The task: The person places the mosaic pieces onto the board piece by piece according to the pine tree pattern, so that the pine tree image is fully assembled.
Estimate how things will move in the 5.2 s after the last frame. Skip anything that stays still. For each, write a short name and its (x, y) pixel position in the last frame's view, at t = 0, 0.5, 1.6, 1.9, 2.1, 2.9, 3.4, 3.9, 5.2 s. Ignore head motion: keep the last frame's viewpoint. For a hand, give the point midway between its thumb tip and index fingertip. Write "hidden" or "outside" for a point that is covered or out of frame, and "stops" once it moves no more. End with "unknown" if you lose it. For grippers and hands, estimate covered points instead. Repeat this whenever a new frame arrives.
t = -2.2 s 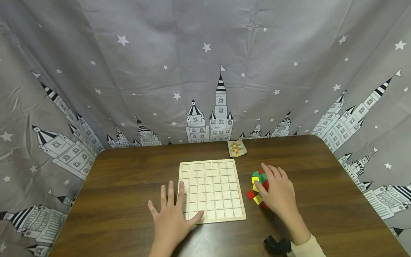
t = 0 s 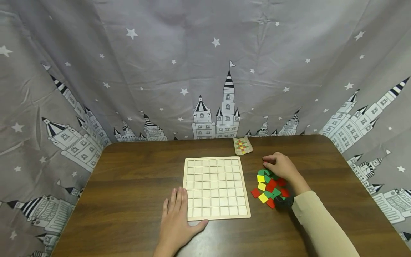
red triangle mosaic piece: (266, 162) (266, 162) (265, 164) (266, 164) (266, 164) (228, 157) (215, 159) (215, 159) (213, 163)
right hand: (255, 161) (255, 162) (255, 164) (255, 165) (255, 165) (217, 158) (204, 162) (203, 162) (204, 165)

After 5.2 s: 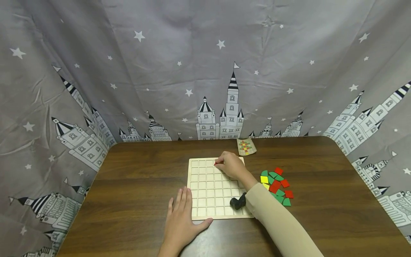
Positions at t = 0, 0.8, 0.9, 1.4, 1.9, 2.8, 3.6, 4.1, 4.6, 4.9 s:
green quarter-circle mosaic piece: (265, 173) (265, 173) (265, 173) (264, 172) (264, 169) (263, 169) (264, 169) (263, 170) (260, 171) (254, 167)
right hand: (207, 165) (242, 163) (249, 164) (256, 168) (254, 168) (253, 171) (254, 172) (253, 171) (253, 169) (246, 164)

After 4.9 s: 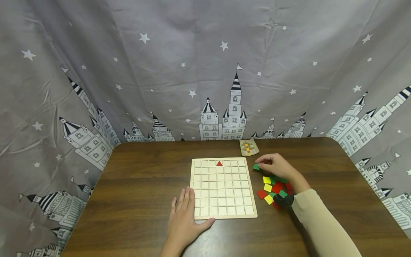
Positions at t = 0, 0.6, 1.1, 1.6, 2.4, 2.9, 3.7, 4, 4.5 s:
green quarter-circle mosaic piece: (256, 167) (221, 167) (214, 169) stops
right hand: (249, 165) (214, 164) (206, 166) (204, 168) (203, 171) (203, 173) (241, 164) (264, 165) (270, 170)

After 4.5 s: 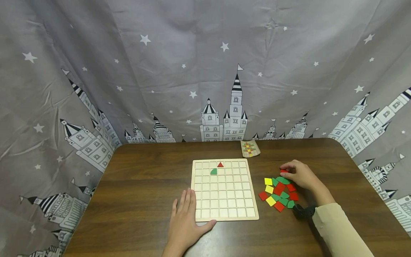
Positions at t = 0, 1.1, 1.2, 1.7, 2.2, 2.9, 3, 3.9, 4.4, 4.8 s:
red square mosaic piece: (284, 171) (283, 168) (283, 168) (262, 162) (232, 164) (221, 169) stops
right hand: (272, 171) (271, 169) (271, 169) (250, 164) (221, 166) (211, 170) stops

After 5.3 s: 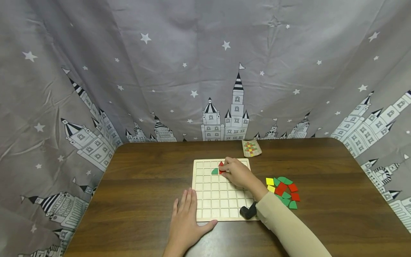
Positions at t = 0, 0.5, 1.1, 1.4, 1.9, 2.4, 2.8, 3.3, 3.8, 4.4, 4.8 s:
green quarter-circle mosaic piece: (282, 179) (282, 179) (282, 179) (282, 179) (281, 179) (282, 175) (283, 175) (282, 175) (280, 175) (279, 172) (262, 169)
right hand: (212, 172) (213, 173) (244, 169) (272, 172) (276, 174) (275, 171) (274, 175) (271, 175) (270, 176) (268, 173) (252, 170)

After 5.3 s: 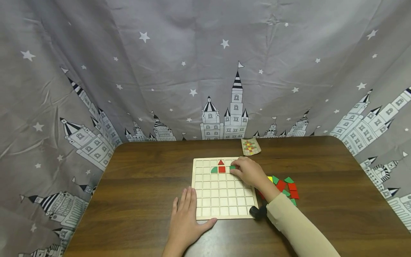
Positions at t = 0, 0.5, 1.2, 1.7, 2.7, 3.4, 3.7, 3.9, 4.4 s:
right hand: (223, 169) (219, 170) (218, 170) (220, 171) (260, 167) (278, 176) stops

